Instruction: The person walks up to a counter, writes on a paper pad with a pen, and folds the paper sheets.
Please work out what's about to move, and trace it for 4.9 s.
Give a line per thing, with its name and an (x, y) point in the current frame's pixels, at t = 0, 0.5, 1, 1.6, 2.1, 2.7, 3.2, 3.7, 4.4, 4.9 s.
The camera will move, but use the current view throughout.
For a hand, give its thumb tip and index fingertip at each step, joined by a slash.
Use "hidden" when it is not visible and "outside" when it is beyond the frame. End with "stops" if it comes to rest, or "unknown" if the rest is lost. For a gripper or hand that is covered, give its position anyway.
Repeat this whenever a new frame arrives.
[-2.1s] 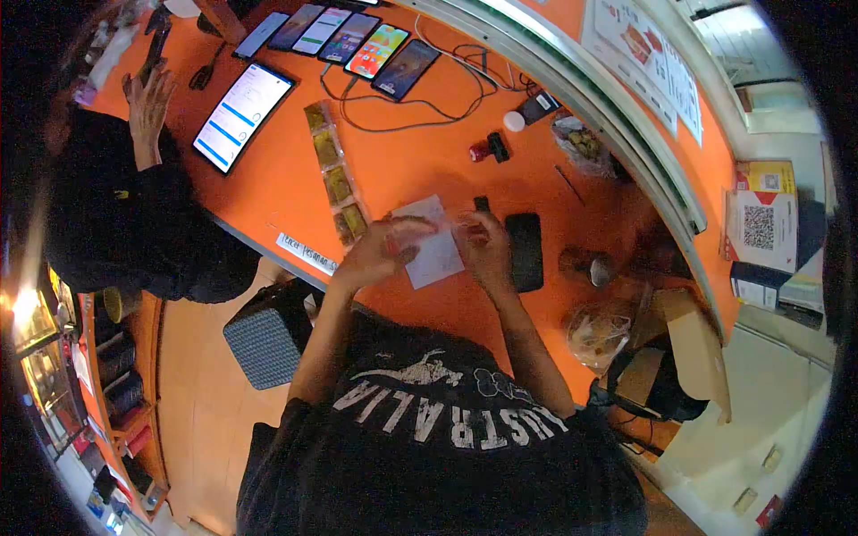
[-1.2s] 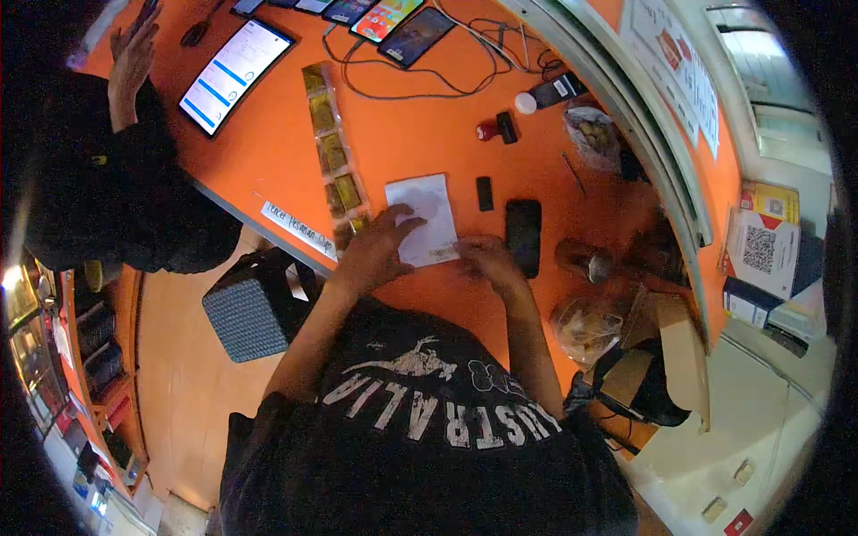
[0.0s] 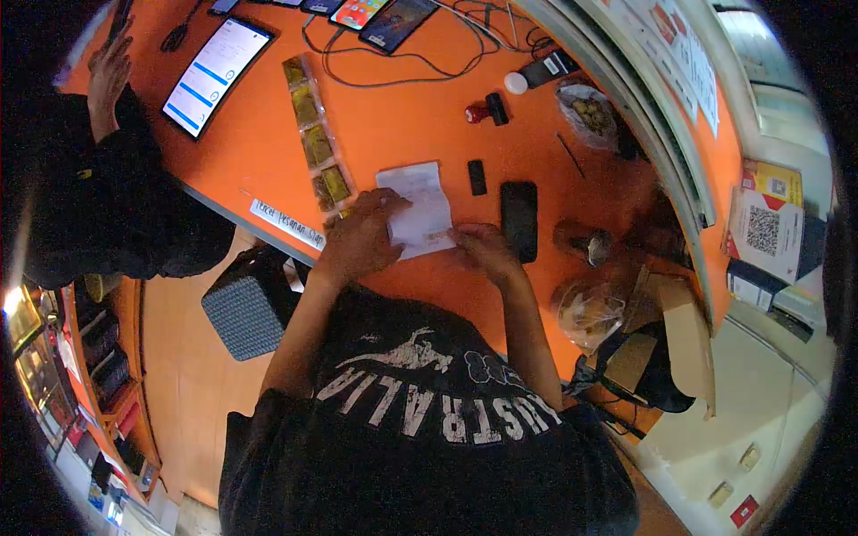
left hand: (397, 247)/(403, 205) (407, 252)/(412, 208) (398, 250)/(400, 224) (393, 248)/(402, 233) (390, 252)/(405, 240) (391, 255)/(405, 242) (381, 192)/(382, 182) (372, 207)/(373, 176) (365, 212)/(386, 181) (368, 175)/(363, 169)

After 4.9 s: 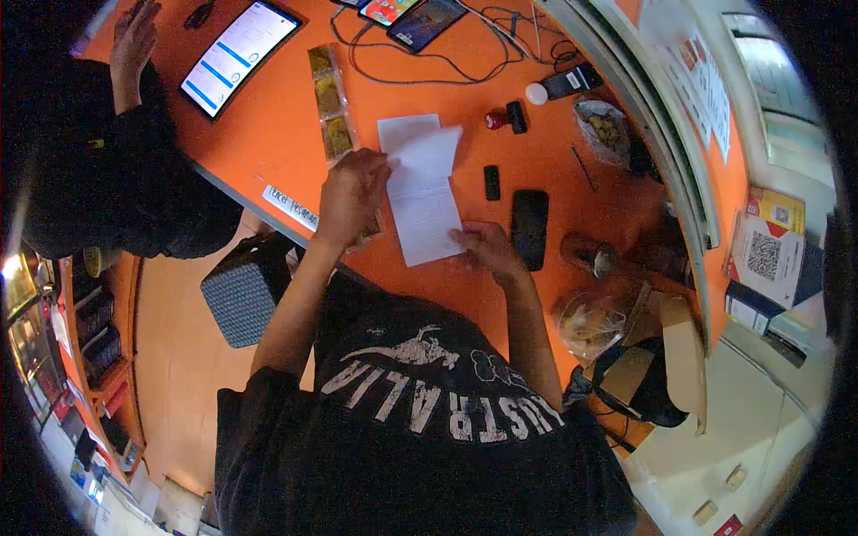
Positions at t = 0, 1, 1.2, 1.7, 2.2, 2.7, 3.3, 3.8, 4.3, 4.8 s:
left hand: (388, 171)/(383, 165) (388, 202)/(404, 188) (386, 216)/(404, 198) (392, 229)/(400, 207) (379, 184)/(379, 178) (395, 239)/(403, 236) (391, 227)/(396, 206) (391, 224)/(391, 213) (378, 187)/(377, 179) (390, 186)/(385, 180)

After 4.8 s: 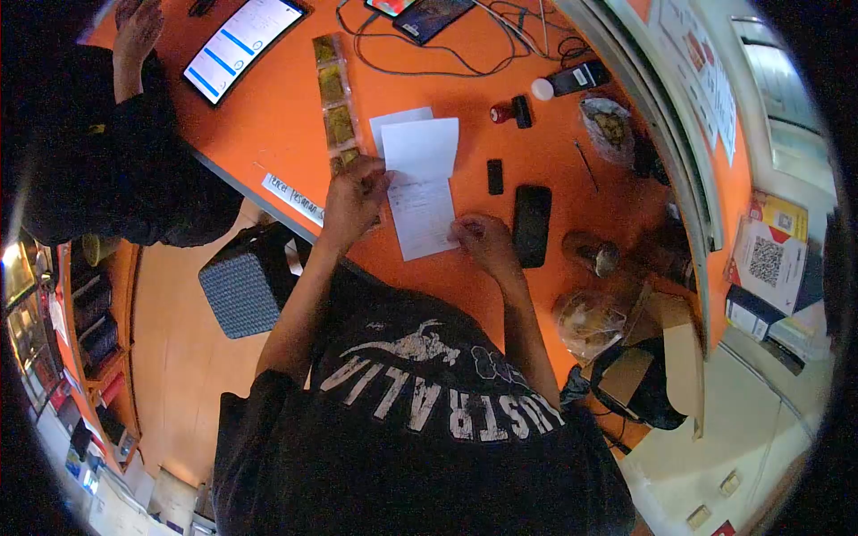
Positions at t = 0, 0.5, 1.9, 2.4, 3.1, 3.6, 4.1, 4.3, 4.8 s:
copper and black striped pen: (587, 165) hidden hidden (511, 177) (523, 171) (552, 174) (575, 175) (564, 178) (535, 187)
left hand: (392, 177)/(387, 170) (393, 223)/(407, 211) (406, 226)/(413, 199) (399, 214)/(414, 188) (404, 214)/(412, 184) (402, 211)/(411, 187) (405, 208)/(410, 188) stops
right hand: (453, 228)/(455, 230) (564, 165)/(582, 141) (555, 164)/(556, 154) (520, 176)/(507, 154) (491, 161)/(495, 158) (538, 172)/(528, 168) (566, 171)/(558, 168) (569, 173)/(565, 168) (560, 174)/(574, 168)

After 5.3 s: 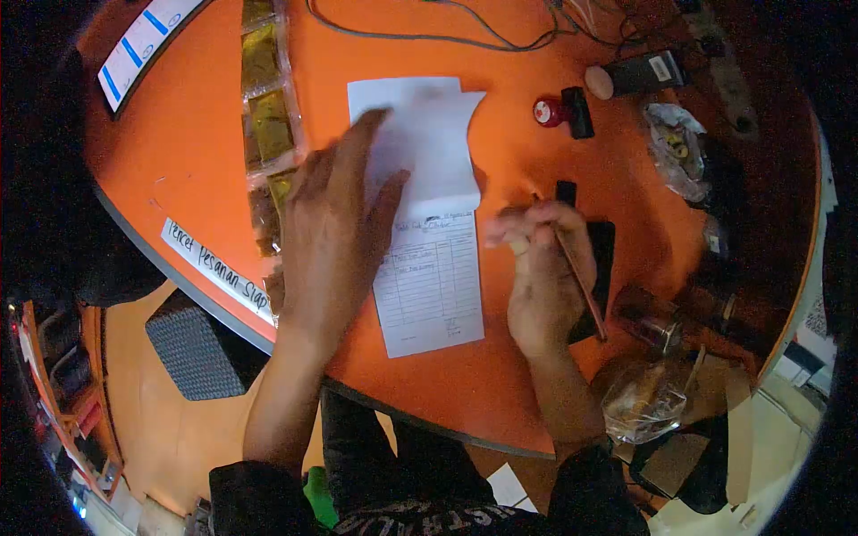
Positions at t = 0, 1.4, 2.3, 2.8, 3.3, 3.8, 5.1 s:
copper and black striped pen: (572, 271) (516, 242) (510, 242) (508, 242) (510, 243) (505, 242) (513, 252)
left hand: (387, 174)/(382, 136) (421, 286)/(413, 199) stops
right hand: (547, 229)/(537, 202) (446, 230)/(488, 226) (443, 228)/(485, 233) (444, 227)/(490, 221) stops

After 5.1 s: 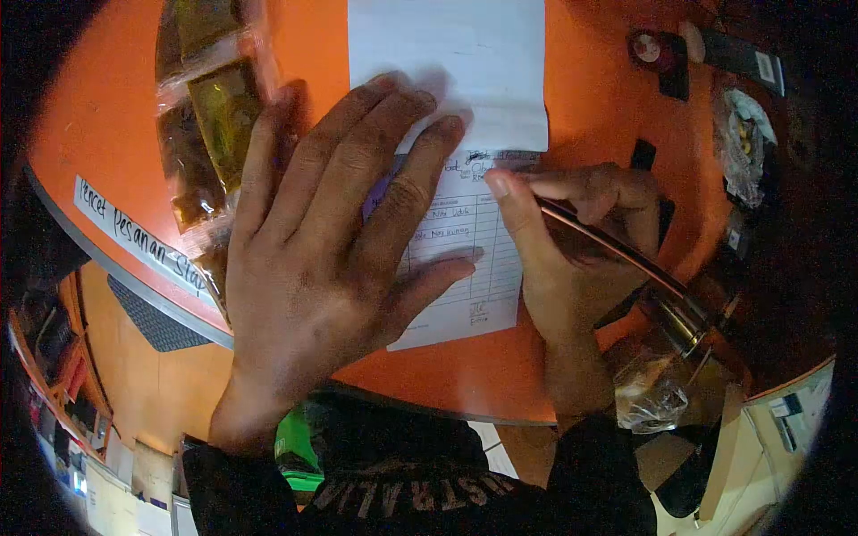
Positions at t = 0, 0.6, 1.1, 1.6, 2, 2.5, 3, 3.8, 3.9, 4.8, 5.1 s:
copper and black striped pen: (603, 243) (603, 244) (599, 233) (602, 235) (602, 233) (603, 236) (602, 237) (627, 226) (625, 229) (602, 235) (602, 236)
right hand: (490, 184)/(574, 193) (494, 186)/(577, 200) (501, 182)/(585, 190) (512, 187)/(592, 197) (513, 181)/(595, 196) (514, 184)/(601, 201) (513, 186)/(594, 200) (560, 176)/(631, 204) (553, 179)/(620, 203) (507, 186)/(592, 198) (499, 194)/(588, 199)

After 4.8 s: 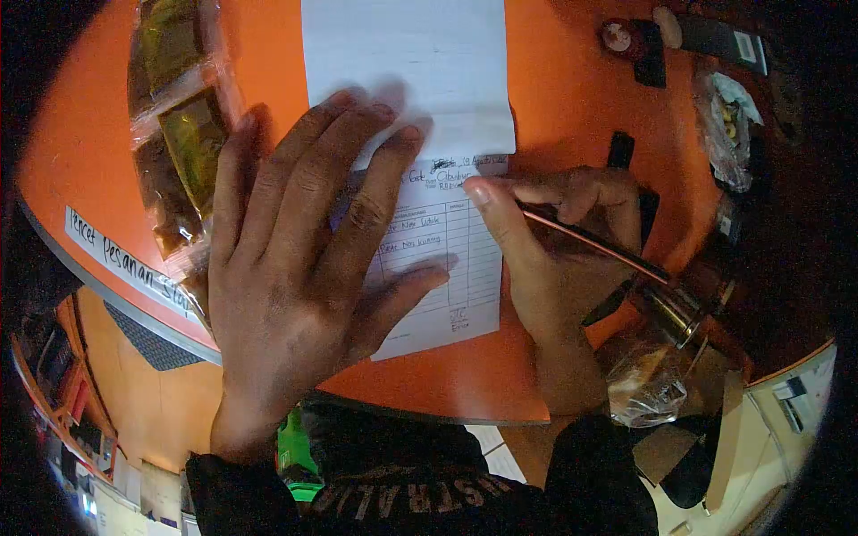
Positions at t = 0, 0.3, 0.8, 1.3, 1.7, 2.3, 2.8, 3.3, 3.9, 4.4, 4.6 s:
copper and black striped pen: (574, 232) (573, 233) (577, 222) (585, 228) (586, 217) (581, 223) (580, 224) stops

